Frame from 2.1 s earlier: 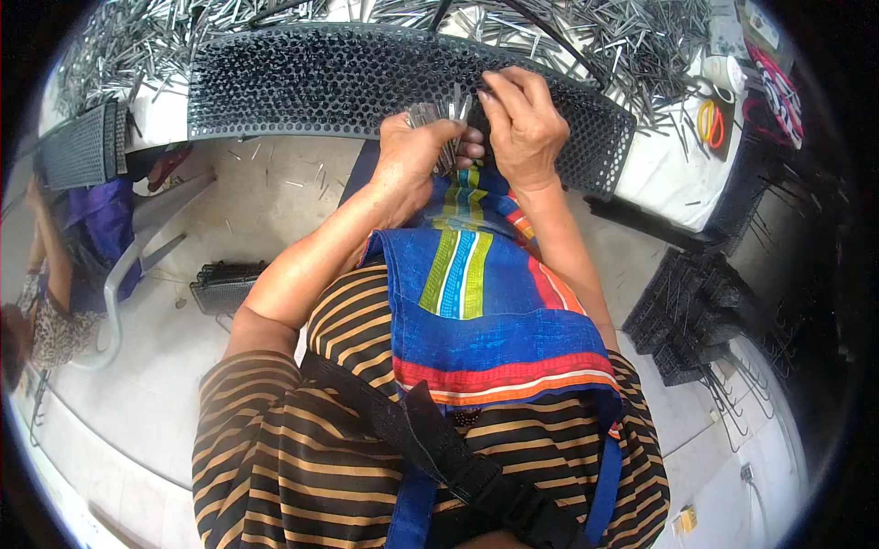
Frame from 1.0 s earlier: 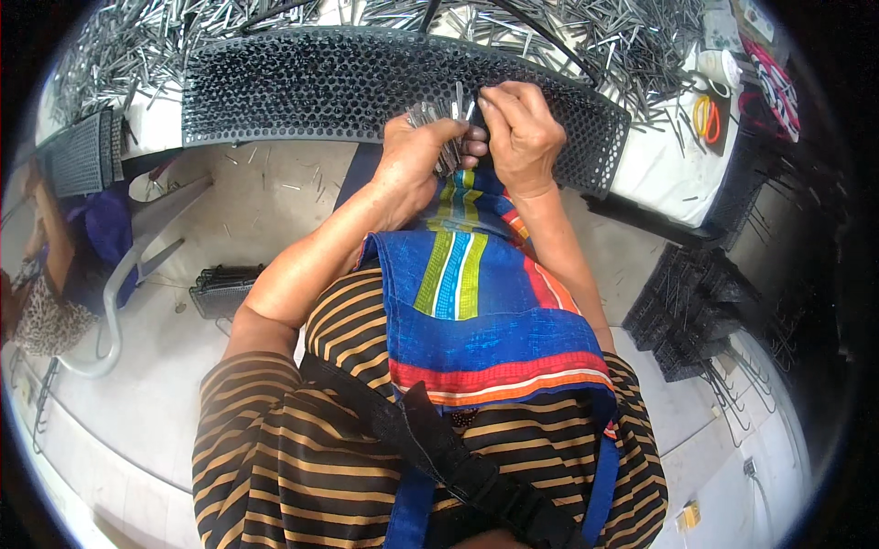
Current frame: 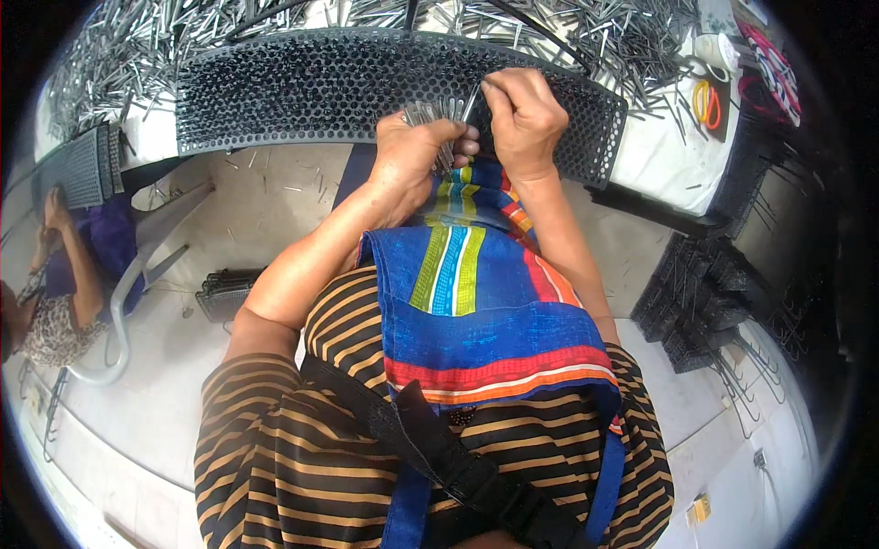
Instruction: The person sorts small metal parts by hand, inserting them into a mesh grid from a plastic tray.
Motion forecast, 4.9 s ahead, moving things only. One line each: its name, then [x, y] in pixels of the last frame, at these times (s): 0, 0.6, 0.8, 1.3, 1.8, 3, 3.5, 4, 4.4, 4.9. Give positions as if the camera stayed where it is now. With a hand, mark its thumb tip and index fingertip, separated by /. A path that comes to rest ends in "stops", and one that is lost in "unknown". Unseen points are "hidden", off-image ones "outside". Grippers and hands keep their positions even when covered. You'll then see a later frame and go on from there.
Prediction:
bundle of thin metal strips: [437, 117] [451, 113] [453, 114] [457, 116] [465, 113] [468, 115] [466, 116] [436, 118] [404, 126] [408, 131]
left hand: [460, 128]/[466, 121] [478, 125]/[483, 118] [481, 124]/[483, 120] [482, 126]/[487, 118] [487, 124]/[493, 119] [497, 125]/[502, 118] [491, 130]/[496, 122] [471, 124]/[476, 122] [432, 129]/[436, 123] [435, 138]/[438, 126]
right hand: [493, 79]/[496, 77] [519, 72]/[525, 69] [508, 78]/[510, 73] [529, 96]/[533, 92] [514, 90]/[508, 78] [518, 109]/[523, 100] [534, 93]/[536, 84] [485, 104]/[486, 98] [465, 66]/[471, 58] [444, 71]/[447, 62]

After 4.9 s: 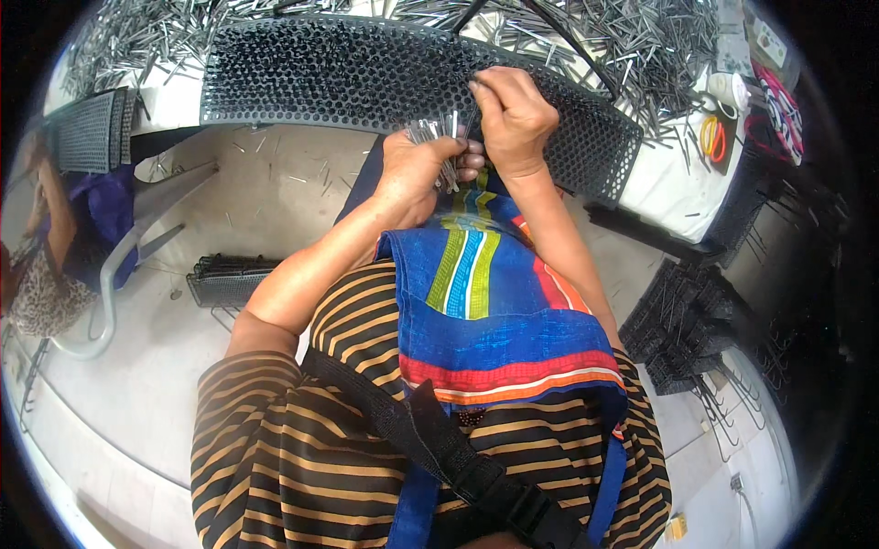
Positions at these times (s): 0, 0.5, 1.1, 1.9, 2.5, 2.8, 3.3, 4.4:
bundle of thin metal strips: [438, 133] [444, 128] [450, 125] [455, 125] [459, 124] [456, 152] [446, 174] [458, 199]
left hand: [464, 142]/[467, 132] [469, 136]/[474, 130] [474, 130]/[481, 127] [478, 133]/[487, 129] [488, 128]/[494, 129] [479, 161]/[482, 159] [465, 189]/[468, 187] [474, 217]/[483, 208]
right hand: [481, 80]/[485, 72] [514, 86]/[521, 81] [491, 105]/[484, 94] [497, 98]/[500, 91] [496, 105]/[501, 94] [537, 88]/[544, 87] [506, 94]/[510, 92] [520, 189]/[525, 176]

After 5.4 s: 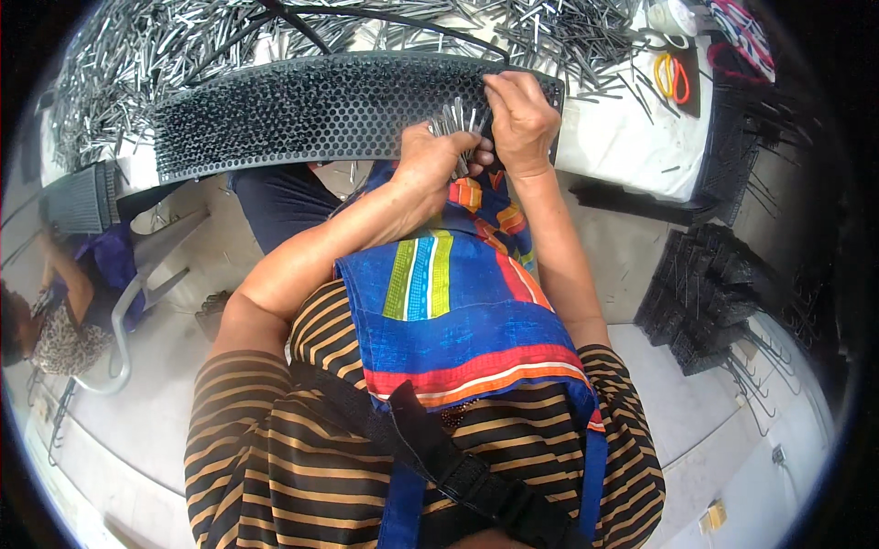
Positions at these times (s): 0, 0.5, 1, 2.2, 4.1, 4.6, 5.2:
bundle of thin metal strips: [457, 126] [461, 125] [459, 123] [463, 122] [481, 122] [482, 127] [488, 128]
left hand: [477, 139]/[482, 134] [479, 139]/[484, 131] [479, 136]/[486, 128] [485, 134]/[488, 127] [497, 133]/[503, 130] [507, 136]/[512, 135] [503, 137]/[502, 129]
right hand: [494, 89]/[495, 82] [497, 88]/[500, 82] [522, 87]/[526, 85] [535, 91]/[539, 90] [531, 99]/[534, 92] [522, 119]/[529, 117] [543, 97]/[548, 93]

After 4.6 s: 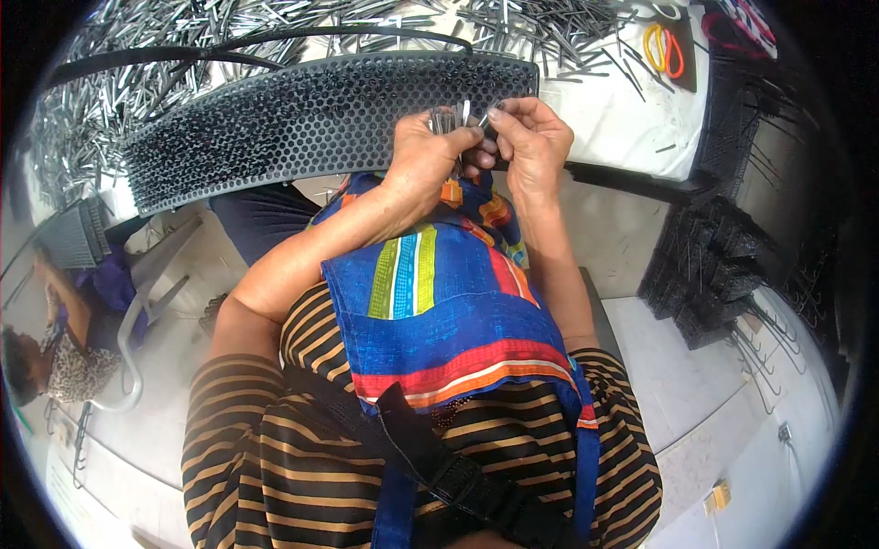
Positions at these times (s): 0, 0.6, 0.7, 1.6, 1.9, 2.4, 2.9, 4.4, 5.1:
bundle of thin metal strips: [450, 124] [457, 123] [460, 122] [463, 122] [465, 119] [475, 117] stops
left hand: [478, 131]/[483, 129] [475, 132]/[474, 122] [476, 134]/[477, 124] [491, 128]/[495, 123] [489, 127]/[496, 121] [497, 128]/[501, 122] [495, 129]/[500, 122] [499, 130]/[503, 126] [498, 123]/[504, 119]
right hand: [493, 111]/[502, 107] [517, 83]/[521, 79] [512, 93]/[514, 87] [513, 94]/[515, 86] [545, 87]/[549, 84] [513, 110]/[516, 102] [537, 83]/[545, 83] [511, 112]/[514, 106] [543, 87]/[547, 85]

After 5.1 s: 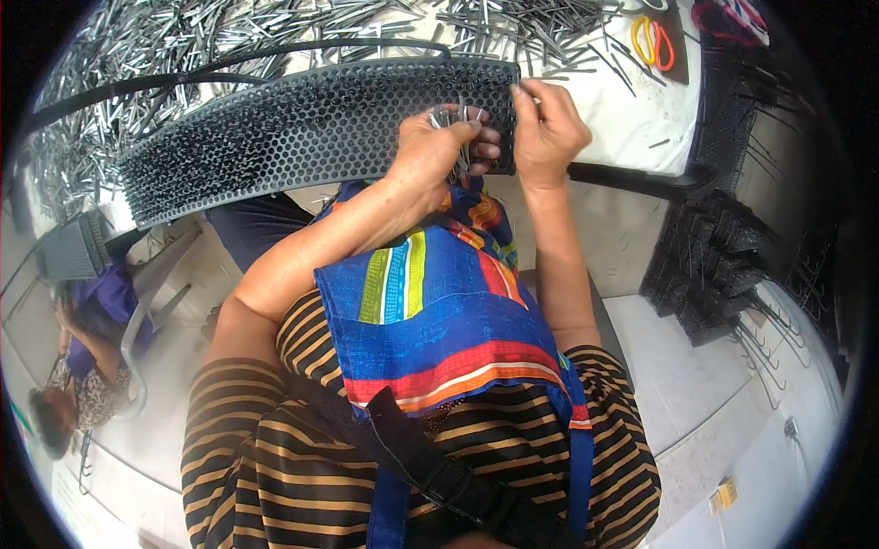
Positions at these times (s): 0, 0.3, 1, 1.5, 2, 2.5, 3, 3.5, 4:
bundle of thin metal strips: [455, 125] [459, 126] [454, 186] [444, 139] [448, 137] [451, 135] [450, 133] [443, 134] [443, 141]
left hand: [478, 125]/[484, 121] [484, 130]/[491, 125] [464, 212]/[475, 200] [464, 153]/[468, 145] [467, 149]/[472, 142] [472, 149]/[474, 141] [471, 146]/[475, 136] [464, 148]/[468, 139] [467, 152]/[467, 141]
right hand: [522, 86]/[526, 83] [496, 115]/[496, 110] [521, 96]/[523, 91] [526, 92]/[526, 87] [527, 86]/[529, 82] [523, 88]/[527, 83] [523, 89]/[525, 83] [534, 86]/[538, 82] [482, 165]/[485, 160]

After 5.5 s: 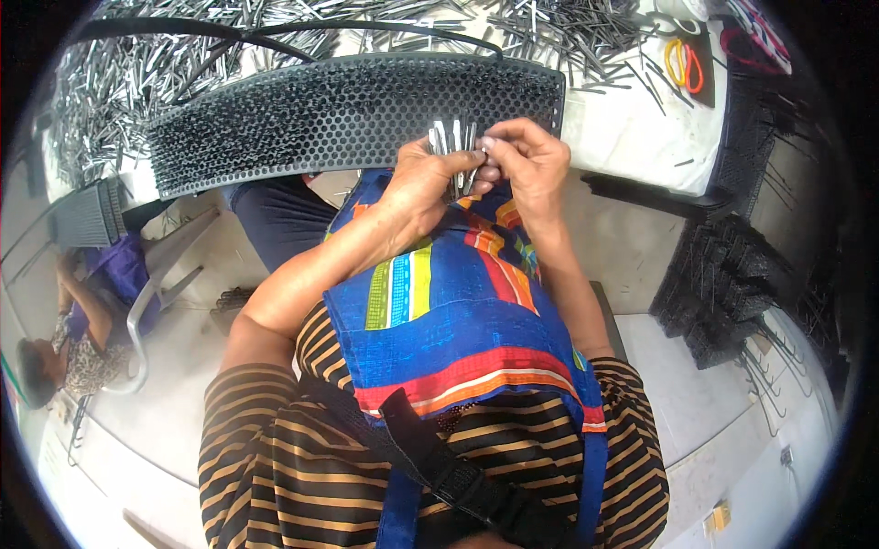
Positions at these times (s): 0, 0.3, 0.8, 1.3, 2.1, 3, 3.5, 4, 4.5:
bundle of thin metal strips: [455, 144] [428, 137] [414, 131] [416, 127] [418, 126] [423, 124] [429, 126] stops
left hand: [479, 155]/[481, 147] [451, 140]/[455, 132] [439, 140]/[436, 128] [440, 135]/[437, 124] [437, 132]/[440, 123] [444, 133]/[446, 119] [451, 136]/[456, 127] stops
right hand: [487, 140]/[488, 135] [469, 123]/[472, 121] [461, 72]/[466, 72] [456, 92]/[454, 83] [458, 80]/[459, 75] [469, 91]/[470, 84] [456, 119]/[459, 118] [497, 81]/[504, 83] [481, 85]/[485, 79]

